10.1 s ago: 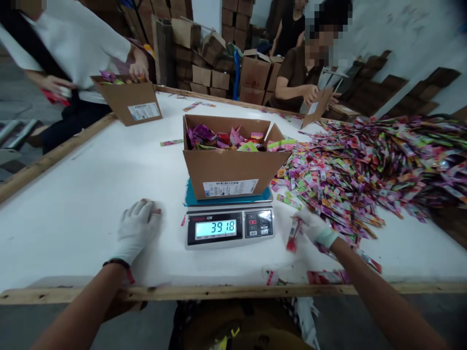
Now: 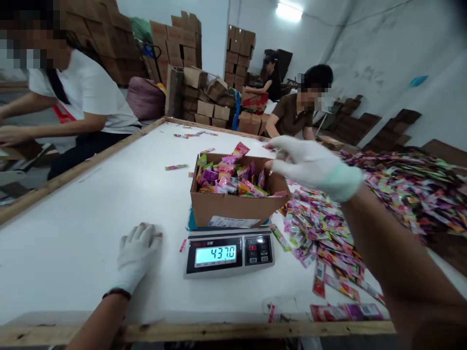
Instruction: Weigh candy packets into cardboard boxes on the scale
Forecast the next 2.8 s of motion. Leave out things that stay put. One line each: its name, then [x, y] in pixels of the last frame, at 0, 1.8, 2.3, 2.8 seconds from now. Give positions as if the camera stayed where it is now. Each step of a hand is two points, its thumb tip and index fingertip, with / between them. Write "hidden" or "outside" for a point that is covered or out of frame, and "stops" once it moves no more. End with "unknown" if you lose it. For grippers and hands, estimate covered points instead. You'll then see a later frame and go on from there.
bunch of green and pink candy packets: hidden [308, 132] [318, 133] [326, 134]
left hand: [156, 233]/[155, 230] [153, 238]/[153, 234] [140, 211]/[135, 203] [185, 177]/[186, 162]
right hand: [268, 164]/[267, 151] [306, 134]/[305, 127] unknown

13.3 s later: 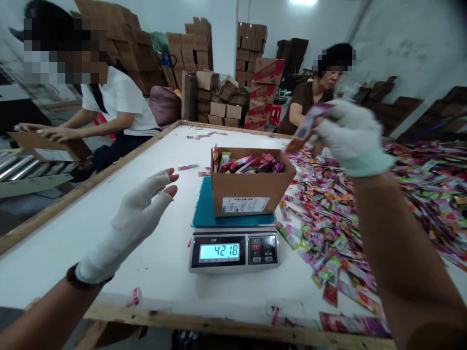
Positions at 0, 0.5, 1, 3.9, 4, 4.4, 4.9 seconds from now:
open cardboard box of candy: [250, 183] [250, 183] [250, 183] [118, 189] stops
open cardboard box of candy: hidden [283, 128] hidden [241, 182] stops
pink-purple candy packet: hidden hidden hidden hidden [253, 154] [278, 123] [275, 159]
left hand: [177, 187]/[176, 178] [177, 168]/[176, 155] [215, 155]/[218, 145] [211, 174]/[209, 158] [213, 170]/[215, 166] [200, 178]/[198, 158] [151, 224]/[151, 220]
right hand: [306, 120]/[303, 118] [309, 132]/[302, 126] [256, 163]/[248, 167] [247, 173]/[244, 142] [244, 172]/[240, 157] [260, 126]/[266, 127] [289, 167]/[289, 123]

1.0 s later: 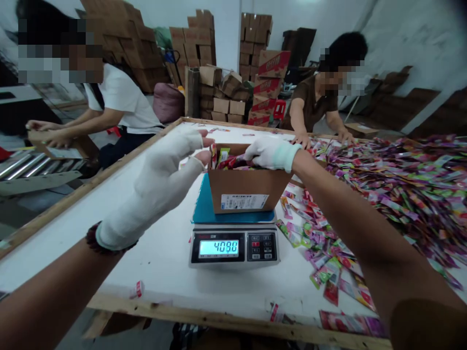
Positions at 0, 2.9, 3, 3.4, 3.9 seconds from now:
open cardboard box of candy: [248, 181] [114, 187] stops
pink-purple candy packet: hidden hidden [251, 151] [276, 119] [273, 156]
left hand: [209, 153]/[213, 142] [207, 172]/[206, 155] [209, 168]/[212, 163] [196, 175]/[194, 156] [152, 220]/[152, 216]
right hand: [255, 160]/[247, 164] [245, 170]/[242, 139] [241, 169]/[237, 154] [257, 122]/[264, 123] [286, 164]/[288, 119]

